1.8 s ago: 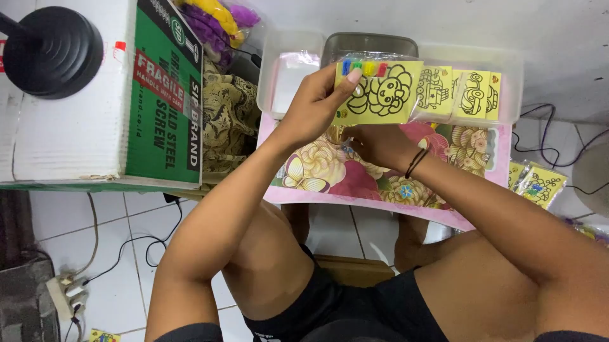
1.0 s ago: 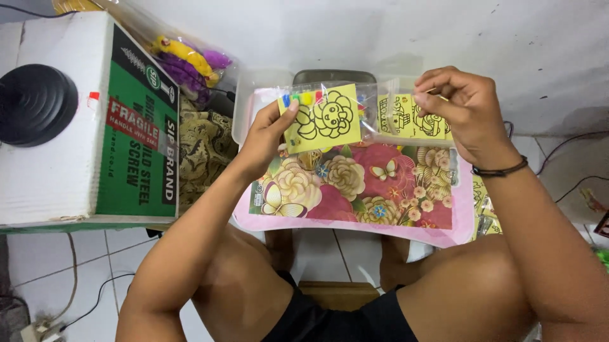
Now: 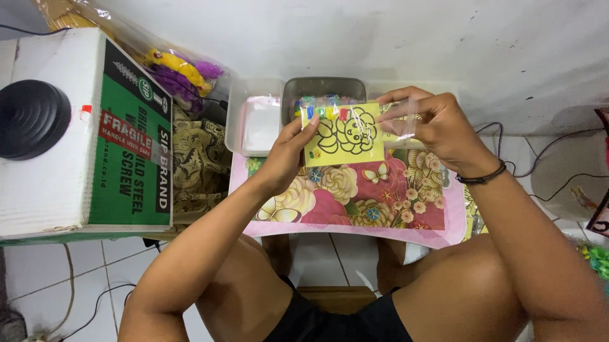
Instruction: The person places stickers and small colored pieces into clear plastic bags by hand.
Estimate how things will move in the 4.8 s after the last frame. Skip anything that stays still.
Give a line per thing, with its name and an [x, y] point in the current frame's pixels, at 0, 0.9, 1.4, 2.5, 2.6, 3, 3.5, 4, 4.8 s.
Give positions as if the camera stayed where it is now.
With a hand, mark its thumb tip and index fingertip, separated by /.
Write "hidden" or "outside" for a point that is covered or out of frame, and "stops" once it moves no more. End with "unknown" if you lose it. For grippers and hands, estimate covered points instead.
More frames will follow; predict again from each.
bagged yellow flower sticker with colored pieces: [343, 134] [343, 133] [339, 142] [340, 148] [343, 150] [342, 144] [344, 141] [338, 149] [325, 138]
left hand: [310, 121]/[325, 122] [328, 141]/[330, 128] [329, 141]/[331, 129] [332, 148]/[331, 143] [335, 149]/[334, 145] [334, 145]/[332, 143] [335, 142]/[334, 142] [326, 147]/[326, 144] [314, 143]/[307, 147]
right hand: [384, 126]/[383, 113] [379, 129]/[378, 119] [371, 140]/[372, 132] [378, 131]/[385, 85] [383, 124]/[389, 89] [384, 118]/[394, 97] [396, 104]/[408, 92] [374, 125]/[377, 95] [394, 110]/[394, 104]

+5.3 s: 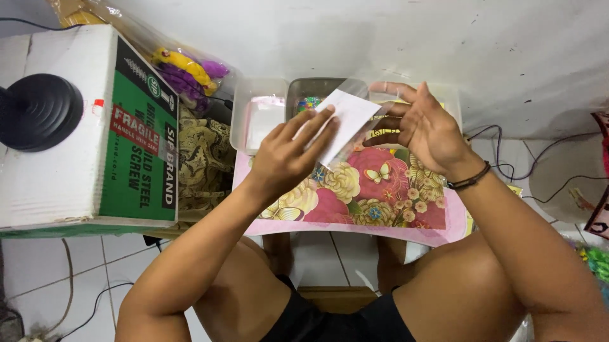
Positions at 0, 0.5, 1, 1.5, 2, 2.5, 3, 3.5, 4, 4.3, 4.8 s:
bagged yellow flower sticker with colored pieces: [341, 123] [366, 129] [362, 144] [355, 149] [356, 144] [358, 145] [363, 132] [352, 137] [360, 135] [361, 133] [356, 120]
left hand: [315, 130]/[338, 121] [355, 159]/[351, 114] [340, 141]/[341, 137] [331, 123]/[333, 121] [325, 121]/[330, 118] [319, 122]/[328, 118] [317, 125]/[326, 110] [343, 140]/[347, 143] [341, 133]/[337, 130] [339, 129]/[333, 129] [331, 122]/[328, 121]
right hand: [421, 85]/[371, 85] [392, 117]/[401, 65] [385, 126]/[385, 79] [380, 132]/[373, 99] [387, 116]/[376, 106] [394, 116]/[382, 114] [386, 121]/[390, 92] [376, 131]/[373, 105] [386, 126]/[390, 84] [384, 118]/[390, 87] [381, 129]/[392, 69]

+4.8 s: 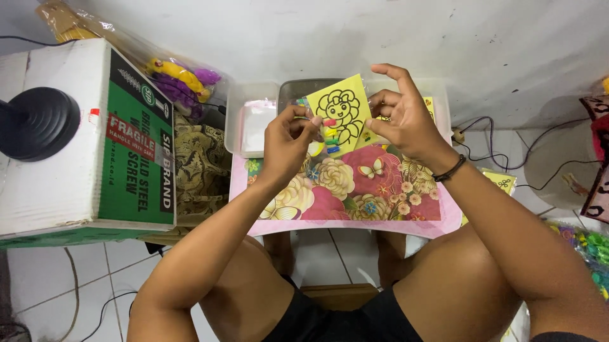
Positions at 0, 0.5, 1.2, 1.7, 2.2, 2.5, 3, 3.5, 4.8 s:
bagged yellow flower sticker with colored pieces: [343, 116] [342, 123] [343, 134] [344, 132] [345, 130] [349, 137] [419, 118] [565, 171] [503, 187]
left hand: [318, 118]/[316, 118] [318, 121]/[315, 120] [318, 124]/[316, 120] [320, 124]/[316, 122] [320, 123]/[314, 121] [325, 128]/[319, 125] [341, 130]/[340, 123] [340, 136]/[337, 121] [342, 139]/[338, 126]
right hand: [367, 123]/[374, 64] [366, 123]/[368, 85] [367, 129]/[367, 100] [369, 121]/[370, 104] [368, 119]/[368, 88] [374, 132]/[373, 89] [445, 115]/[451, 84] [589, 176]/outside [478, 180]/[487, 178]

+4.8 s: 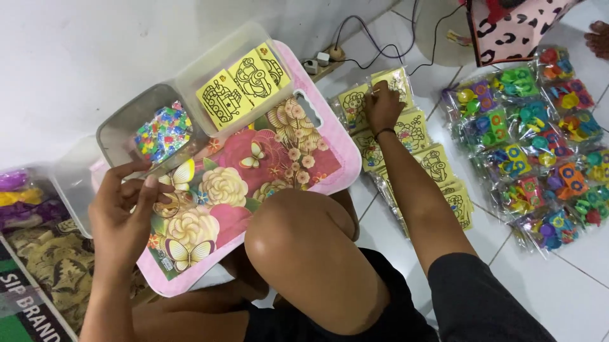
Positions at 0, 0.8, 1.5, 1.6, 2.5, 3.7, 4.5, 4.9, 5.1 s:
bagged yellow flower sticker with colored pieces: [392, 88] [390, 89] [378, 100] stops
clear plastic bag: hidden hidden hidden hidden [125, 179] [117, 201] [156, 202] stops
left hand: [154, 181]/[146, 167] [162, 186]/[158, 172] [192, 238]/[190, 220] [190, 242]/[185, 227] [177, 247]/[174, 245] [68, 197]/[132, 177] [148, 216]/[151, 209] [150, 219]/[157, 212] [148, 215]/[151, 211]
right hand: [369, 96]/[374, 89] [369, 120]/[371, 107] [162, 63]/[149, 47] [116, 108]/[98, 92] [137, 188]/[136, 190] [154, 208]/[138, 212] [168, 195]/[132, 167] [166, 203]/[142, 174] [167, 196]/[145, 164]

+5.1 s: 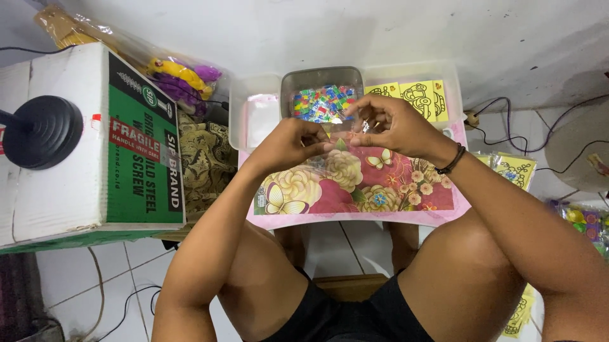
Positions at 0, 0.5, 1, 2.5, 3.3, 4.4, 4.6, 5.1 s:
clear plastic bag: [339, 145] [339, 144] [343, 136] [340, 136] [338, 135] [346, 132] [345, 132] [348, 119]
yellow car sticker card: [423, 101] [423, 101] [423, 101] [423, 101] [425, 100] [406, 76] [407, 73] [408, 59]
left hand: [327, 150]/[327, 149] [328, 147]/[325, 144] [334, 149]/[337, 136] [318, 139]/[323, 125] [322, 142]/[326, 130] [328, 141]/[331, 128] [332, 142]/[332, 127] [337, 139]/[335, 125]
right hand: [353, 145]/[350, 114] [355, 136]/[350, 131] [357, 121]/[354, 137] [417, 110]/[415, 97] [415, 112]/[428, 104] [432, 72]/[419, 68] [431, 68]/[425, 57] [441, 66]/[448, 43]

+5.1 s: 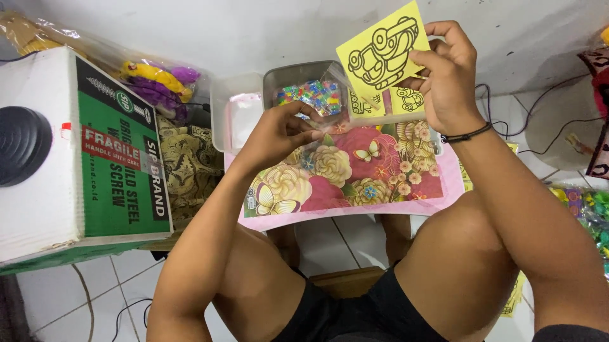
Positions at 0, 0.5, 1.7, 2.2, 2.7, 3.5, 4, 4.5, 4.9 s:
clear plastic bag: [328, 116] [326, 114] [340, 116] [335, 116] [333, 114] [339, 106] [335, 94] stops
yellow car sticker card: [383, 51] [373, 62] [341, 112] [336, 115] [333, 114] [339, 105] [336, 93] [332, 99] [335, 95]
left hand: [318, 138]/[316, 123] [318, 134]/[316, 117] [323, 133]/[324, 125] [322, 131]/[325, 120] [316, 127]/[314, 112] [315, 125]/[314, 110] [309, 119]/[307, 113] stops
right hand: [417, 56]/[422, 33] [405, 66]/[409, 45] [369, 97]/[357, 79] [360, 101]/[352, 80] [367, 71]/[353, 82] [361, 92]/[370, 88] [370, 82]/[368, 84] [364, 93]/[374, 96] [366, 86]/[375, 90]

